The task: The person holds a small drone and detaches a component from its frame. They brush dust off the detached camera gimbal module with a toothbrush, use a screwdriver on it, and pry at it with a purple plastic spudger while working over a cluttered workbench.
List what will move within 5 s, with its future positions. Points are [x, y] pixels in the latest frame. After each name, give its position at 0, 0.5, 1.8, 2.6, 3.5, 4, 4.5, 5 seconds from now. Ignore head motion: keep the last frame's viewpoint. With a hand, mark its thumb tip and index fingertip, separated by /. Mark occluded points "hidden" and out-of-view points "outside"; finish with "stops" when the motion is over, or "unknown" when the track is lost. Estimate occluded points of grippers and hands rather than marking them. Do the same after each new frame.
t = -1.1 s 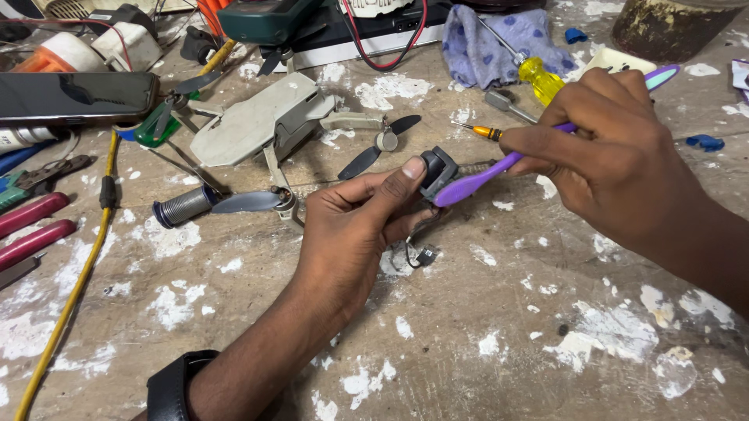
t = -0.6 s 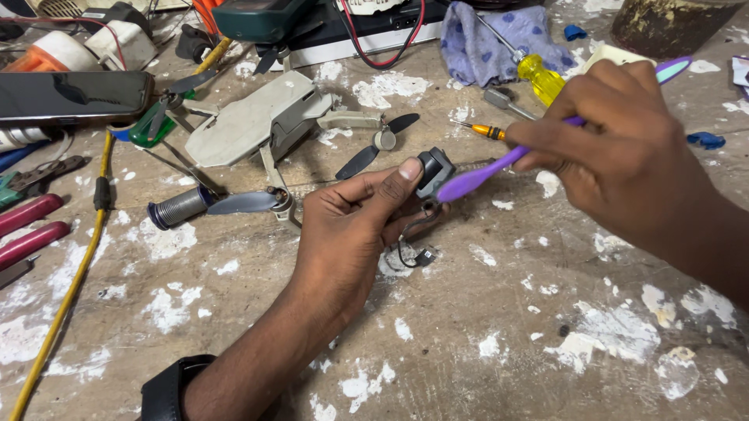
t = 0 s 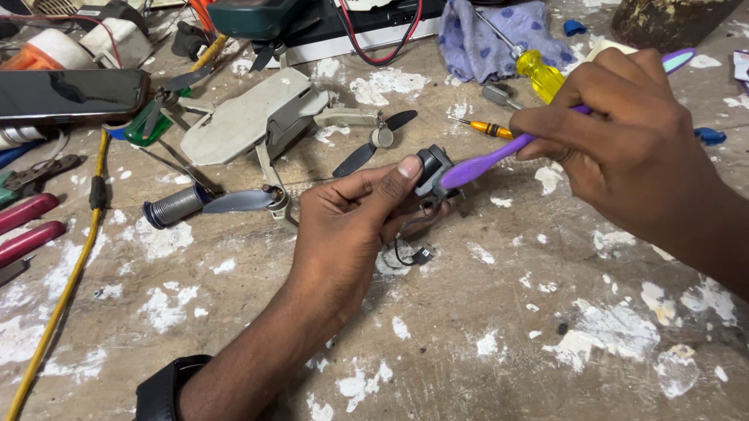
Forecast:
drone camera gimbal module: [433, 173] [430, 173] [440, 186] [443, 182] [410, 156] [399, 151] [412, 158] [395, 171]
purple toothbrush: [564, 119] [546, 139] [522, 168] [533, 156] [494, 178] [475, 187] [486, 180] [495, 173]
left hand: [407, 171]/[423, 174] [406, 169]/[426, 168] [415, 177]/[434, 161] [415, 173]/[444, 144] [395, 159]/[392, 100] [384, 157]/[360, 99] [407, 169]/[377, 93] [412, 188]/[362, 72]
right hand: [526, 153]/[516, 131] [523, 156]/[506, 143] [495, 206]/[486, 173] [509, 189]/[495, 162] [495, 205]/[497, 176] [482, 217]/[478, 183] [487, 204]/[489, 165] [503, 204]/[506, 158]

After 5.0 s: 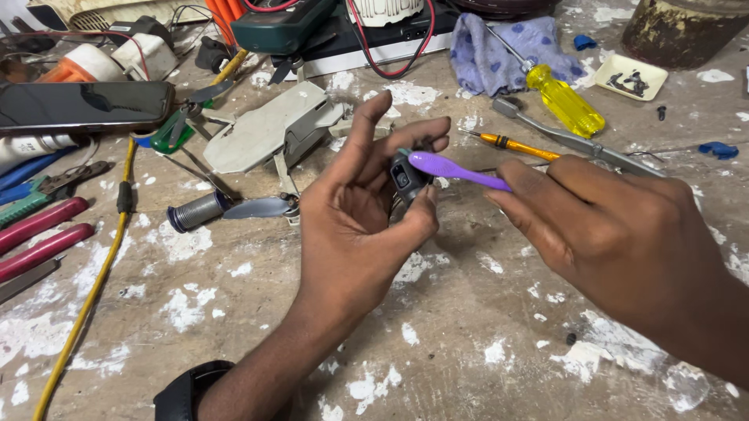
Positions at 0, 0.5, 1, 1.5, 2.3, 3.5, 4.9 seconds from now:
drone camera gimbal module: [407, 181] [431, 200] [432, 196] [431, 186] [406, 211] [403, 219] [408, 209]
purple toothbrush: [506, 185] [519, 171] [531, 158] [541, 142] [521, 172] [495, 205] [499, 206]
left hand: [424, 198]/[377, 86] [453, 231]/[430, 105] [446, 224]/[428, 111] [432, 210]/[413, 115] [375, 168]/[437, 150] [385, 182]/[407, 191] [389, 176]/[411, 183]
right hand: [514, 215]/[517, 170] [547, 183]/[511, 153] [558, 151]/[509, 145] [566, 148]/[536, 126] [510, 193]/[504, 165] [499, 228]/[490, 191] [506, 237]/[495, 197]

